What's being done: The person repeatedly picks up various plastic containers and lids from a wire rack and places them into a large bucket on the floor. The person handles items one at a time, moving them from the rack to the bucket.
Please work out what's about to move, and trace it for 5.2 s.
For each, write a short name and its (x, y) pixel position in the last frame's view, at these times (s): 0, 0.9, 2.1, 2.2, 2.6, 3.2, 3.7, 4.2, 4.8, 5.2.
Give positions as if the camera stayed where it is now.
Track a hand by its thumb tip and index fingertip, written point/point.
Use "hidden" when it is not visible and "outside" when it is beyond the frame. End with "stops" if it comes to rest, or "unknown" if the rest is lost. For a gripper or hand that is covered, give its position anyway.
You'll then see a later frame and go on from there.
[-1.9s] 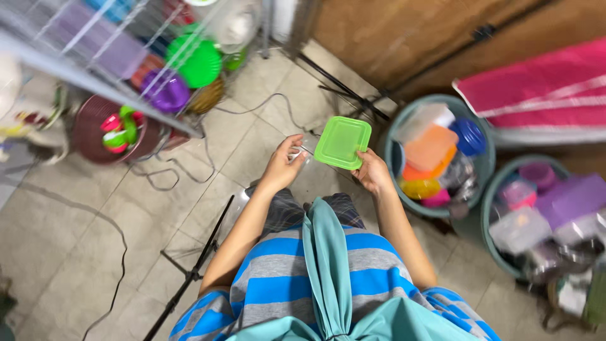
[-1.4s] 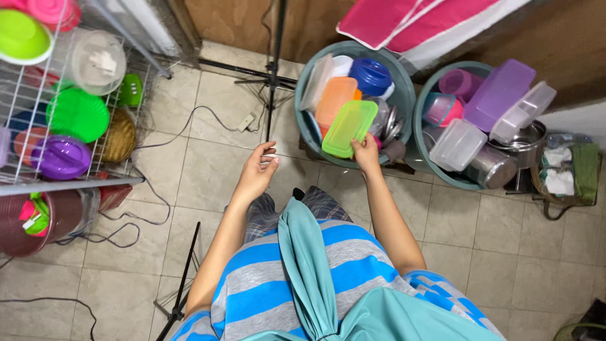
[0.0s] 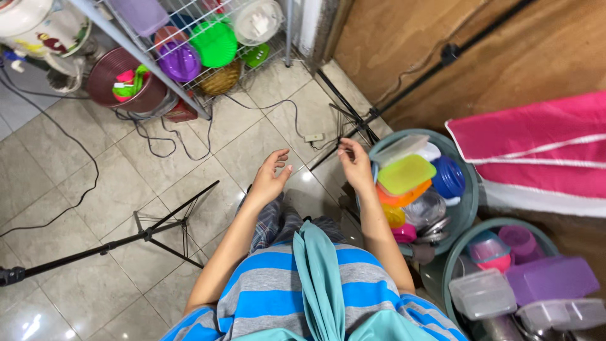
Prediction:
clear rectangular lid: hidden outside outside outside outside (288, 81) (410, 167) (447, 172) (431, 167) (421, 187)
left hand: (291, 168)/(287, 150) (160, 116)/(152, 103) (111, 118)/(102, 114) (113, 118)/(104, 114) (124, 107)/(115, 99) (213, 113)/(214, 98) (309, 137)/(318, 124) (363, 170)/(372, 156) (358, 174)/(363, 158) (317, 165)/(319, 147)
right hand: (339, 151)/(342, 140) (233, 98)/(229, 89) (152, 13)/(155, 18) (150, 12)/(154, 17) (174, 31)/(176, 35) (305, 129)/(301, 130) (374, 197)/(375, 196) (412, 192)/(416, 190) (408, 189)/(418, 190) (389, 165)/(395, 160)

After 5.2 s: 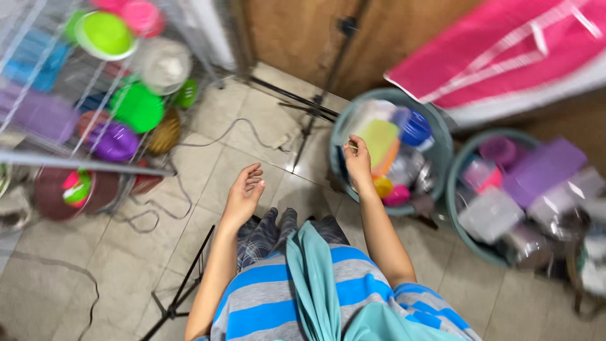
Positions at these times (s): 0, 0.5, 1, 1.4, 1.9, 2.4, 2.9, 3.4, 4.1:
translucent purple rectangular lid: (38, 114) (38, 114) (38, 114) (38, 114) (65, 115) (131, 136) (175, 146) (298, 154) (406, 155)
left hand: (263, 184)/(259, 165) (151, 193)/(139, 177) (89, 215)/(77, 204) (70, 233)/(61, 227) (69, 234)/(60, 230) (106, 202)/(93, 193) (160, 171)/(160, 160) (276, 177)/(275, 154) (325, 192)/(325, 178)
right hand: (346, 145)/(350, 137) (229, 143)/(228, 136) (134, 133)/(132, 128) (89, 124)/(92, 119) (80, 117)/(83, 115) (161, 133)/(162, 135) (210, 166)/(207, 164) (315, 196)/(313, 189) (397, 179)/(405, 173)

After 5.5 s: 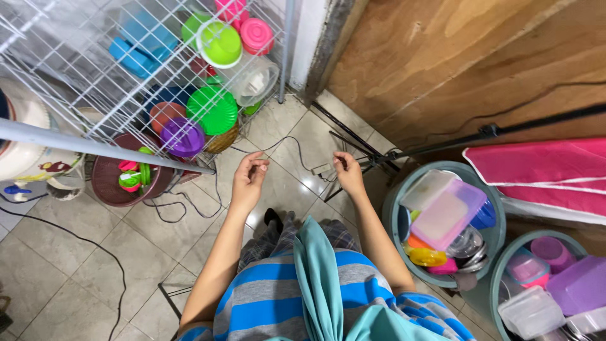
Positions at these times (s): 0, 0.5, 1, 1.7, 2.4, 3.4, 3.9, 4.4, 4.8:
small pink round lid: (256, 35) (256, 35) (251, 30) (259, 49) (370, 180) (471, 231) (470, 220) (461, 240) (461, 240)
left hand: (265, 167)/(262, 154) (218, 159)/(213, 148) (208, 138)/(204, 129) (214, 133)/(211, 123) (297, 146)/(299, 132) (439, 228)/(443, 216) (418, 221)/(421, 208) (372, 212)/(374, 197) (289, 184)/(289, 171)
right hand: (335, 160)/(334, 155) (287, 113)/(287, 108) (250, 37)/(250, 37) (266, 56)/(260, 49) (369, 184)/(372, 178) (463, 231)/(470, 227) (457, 218)/(464, 214) (415, 201)/(413, 195) (337, 176)/(335, 170)

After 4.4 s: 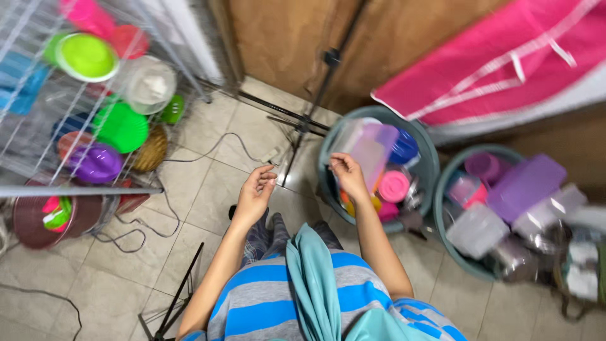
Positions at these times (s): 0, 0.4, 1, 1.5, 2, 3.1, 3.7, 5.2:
coral red round lid: (129, 43) (129, 43) (129, 43) (144, 50) (129, 48) (276, 177) (406, 210) (390, 207)
left hand: (273, 181)/(273, 166) (180, 175)/(177, 162) (98, 171)/(91, 160) (95, 165)/(90, 157) (89, 166)/(84, 159) (212, 166)/(216, 148) (320, 187)/(325, 169) (256, 198)/(253, 181)
right hand: (334, 162)/(331, 156) (249, 158)/(247, 152) (164, 83)/(160, 76) (135, 51)/(136, 36) (131, 48)/(127, 38) (282, 182)/(288, 174) (407, 217)/(412, 209) (316, 181)/(313, 171)

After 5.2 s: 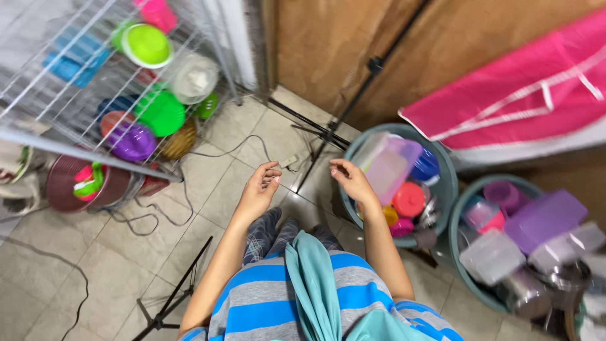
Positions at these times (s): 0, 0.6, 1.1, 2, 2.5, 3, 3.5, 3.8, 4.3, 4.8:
bright pink plastic mug: (156, 12) (156, 12) (156, 12) (143, 14) (160, 38) (231, 113) (333, 170) (391, 206) (453, 205) (459, 205)
left hand: (279, 179)/(278, 163) (165, 159)/(161, 143) (127, 151)/(121, 138) (118, 134)/(116, 128) (133, 130)/(130, 121) (168, 131)/(170, 118) (252, 143)/(258, 129) (299, 167)/(305, 154) (350, 200)/(355, 188) (360, 197)/(364, 183)
right hand: (334, 173)/(332, 164) (232, 141)/(230, 133) (201, 115)/(198, 108) (159, 41)/(158, 35) (185, 63)/(179, 55) (248, 131)/(248, 125) (336, 189)/(336, 191) (387, 226)/(383, 224) (449, 218)/(445, 215) (452, 211)/(448, 210)

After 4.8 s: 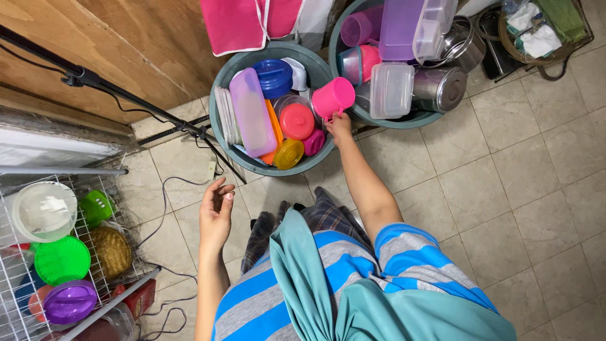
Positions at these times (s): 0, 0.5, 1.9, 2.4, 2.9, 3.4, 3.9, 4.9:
bright pink plastic mug: (332, 98) (334, 100) (324, 123) (324, 123) (324, 123) hidden hidden hidden
left hand: (231, 194)/(224, 179) (234, 185)/(228, 170) (199, 227)/(182, 213) (102, 318)/(80, 311) outside outside outside outside
right hand: (333, 107)/(331, 108) (333, 110)/(331, 109) (263, 157)/(260, 152) (157, 230)/(155, 226) (82, 272)/(79, 267) outside/(1, 242) outside outside

